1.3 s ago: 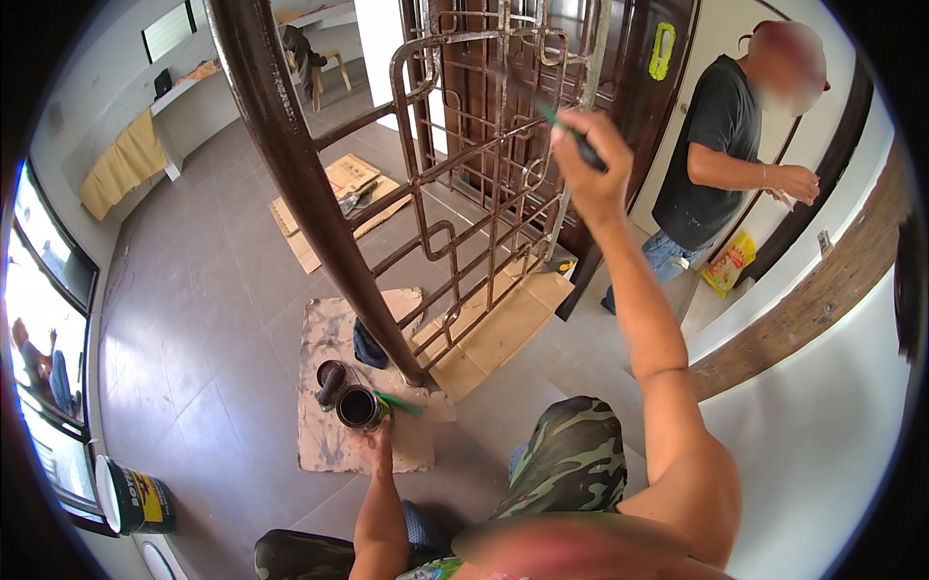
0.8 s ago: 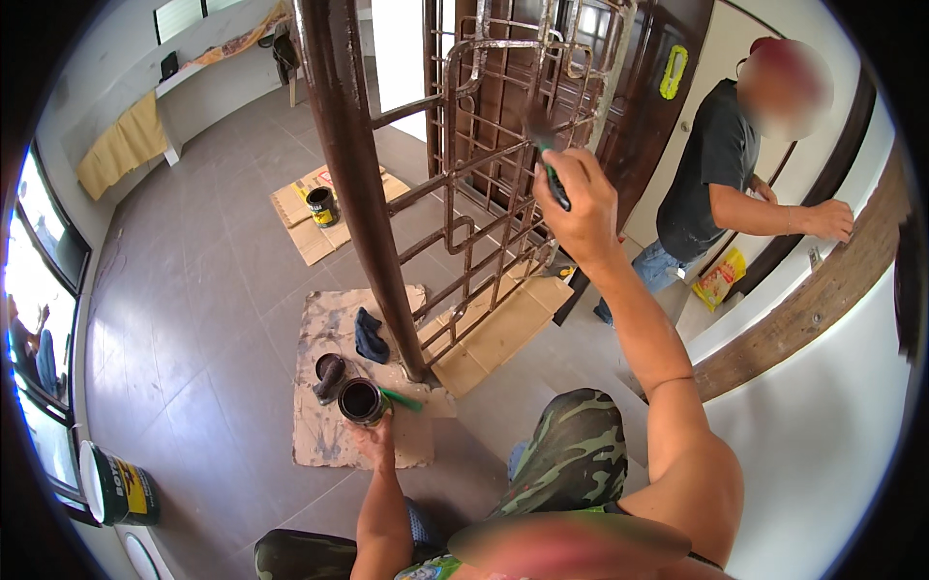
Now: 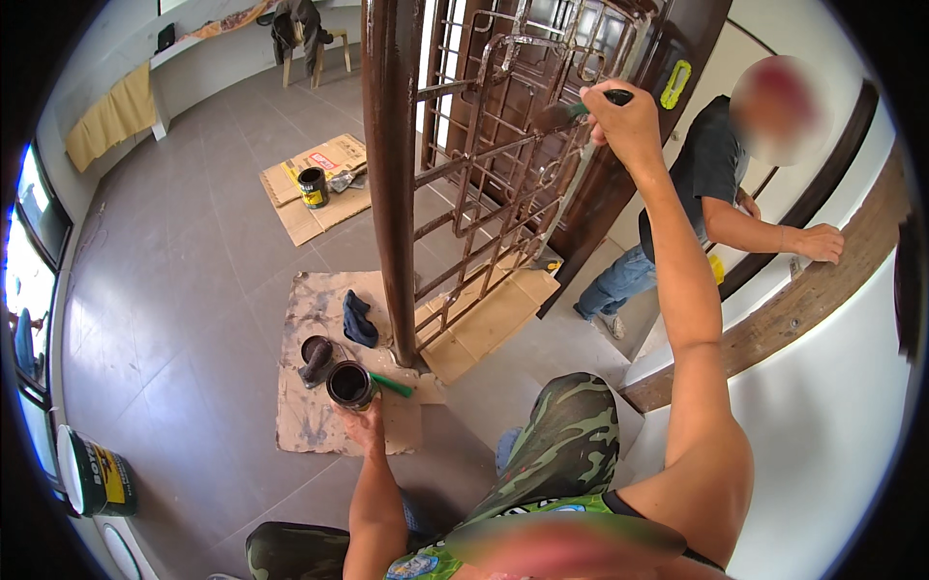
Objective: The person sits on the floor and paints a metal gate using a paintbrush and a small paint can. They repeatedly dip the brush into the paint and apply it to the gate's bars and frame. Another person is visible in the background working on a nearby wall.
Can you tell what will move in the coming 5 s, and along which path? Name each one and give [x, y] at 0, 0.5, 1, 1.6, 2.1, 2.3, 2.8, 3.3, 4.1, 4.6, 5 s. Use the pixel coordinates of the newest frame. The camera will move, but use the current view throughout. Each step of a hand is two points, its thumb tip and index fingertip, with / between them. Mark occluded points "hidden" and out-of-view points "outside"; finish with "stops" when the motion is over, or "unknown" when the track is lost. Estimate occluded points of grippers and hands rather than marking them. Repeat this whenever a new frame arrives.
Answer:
green-handled paintbrush: [579, 109] [602, 81] [628, 60] [629, 18] [621, 22] [612, 33] [587, 15] [632, 25] [626, 48] [629, 85] [616, 69]
right hand: [587, 87]/[587, 96] [606, 95]/[613, 91] [626, 73]/[630, 64] [647, 6]/[639, 13] [624, 10]/[624, 20] [613, 20]/[614, 29] outside [644, 5]/[641, 11] [629, 65]/[628, 55] [638, 89]/[632, 81] [651, 71]/[641, 74]

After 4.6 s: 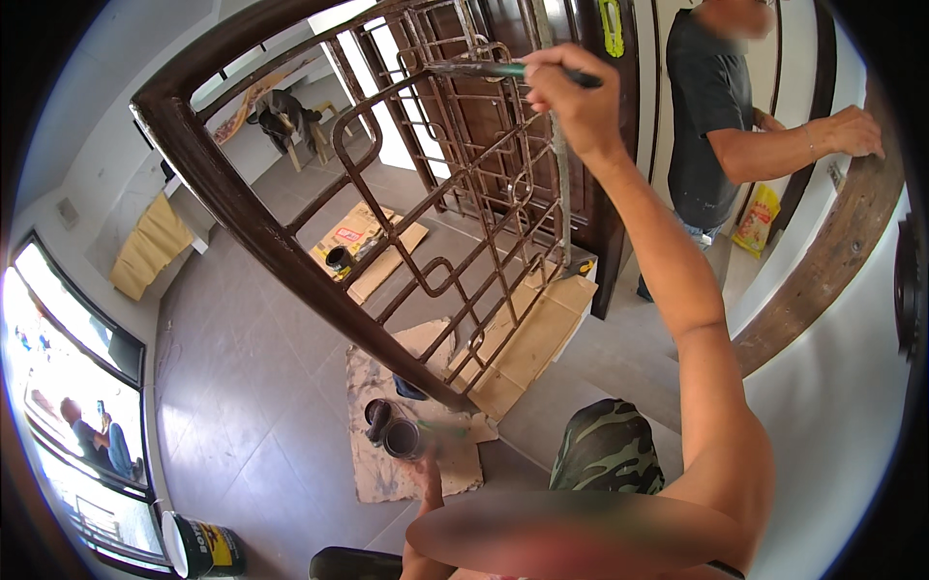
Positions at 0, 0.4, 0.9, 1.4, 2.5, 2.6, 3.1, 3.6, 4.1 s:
green-handled paintbrush: [514, 70] [508, 54] [502, 82] [511, 85] [428, 426] [430, 428] [430, 425] [433, 425] [439, 419]
small open can of brown paint: [402, 438] [403, 438] [403, 439] [403, 439] [434, 440] [434, 441] [431, 438] [419, 441] [420, 439]
left hand: [432, 444]/[397, 444] [433, 442]/[397, 445] [434, 443]/[398, 445] [433, 445]/[399, 448] [453, 448]/[407, 443] [454, 448]/[408, 443] [452, 443]/[405, 443] [443, 447]/[398, 446] [443, 445]/[399, 445]
right hand: [524, 68]/[516, 62] [544, 34]/[539, 42] [522, 87]/[519, 80] [495, 104]/[501, 89] [423, 418]/[428, 422] [419, 423]/[425, 427] [425, 417]/[429, 422] [439, 424]/[438, 422] [436, 408]/[441, 412]

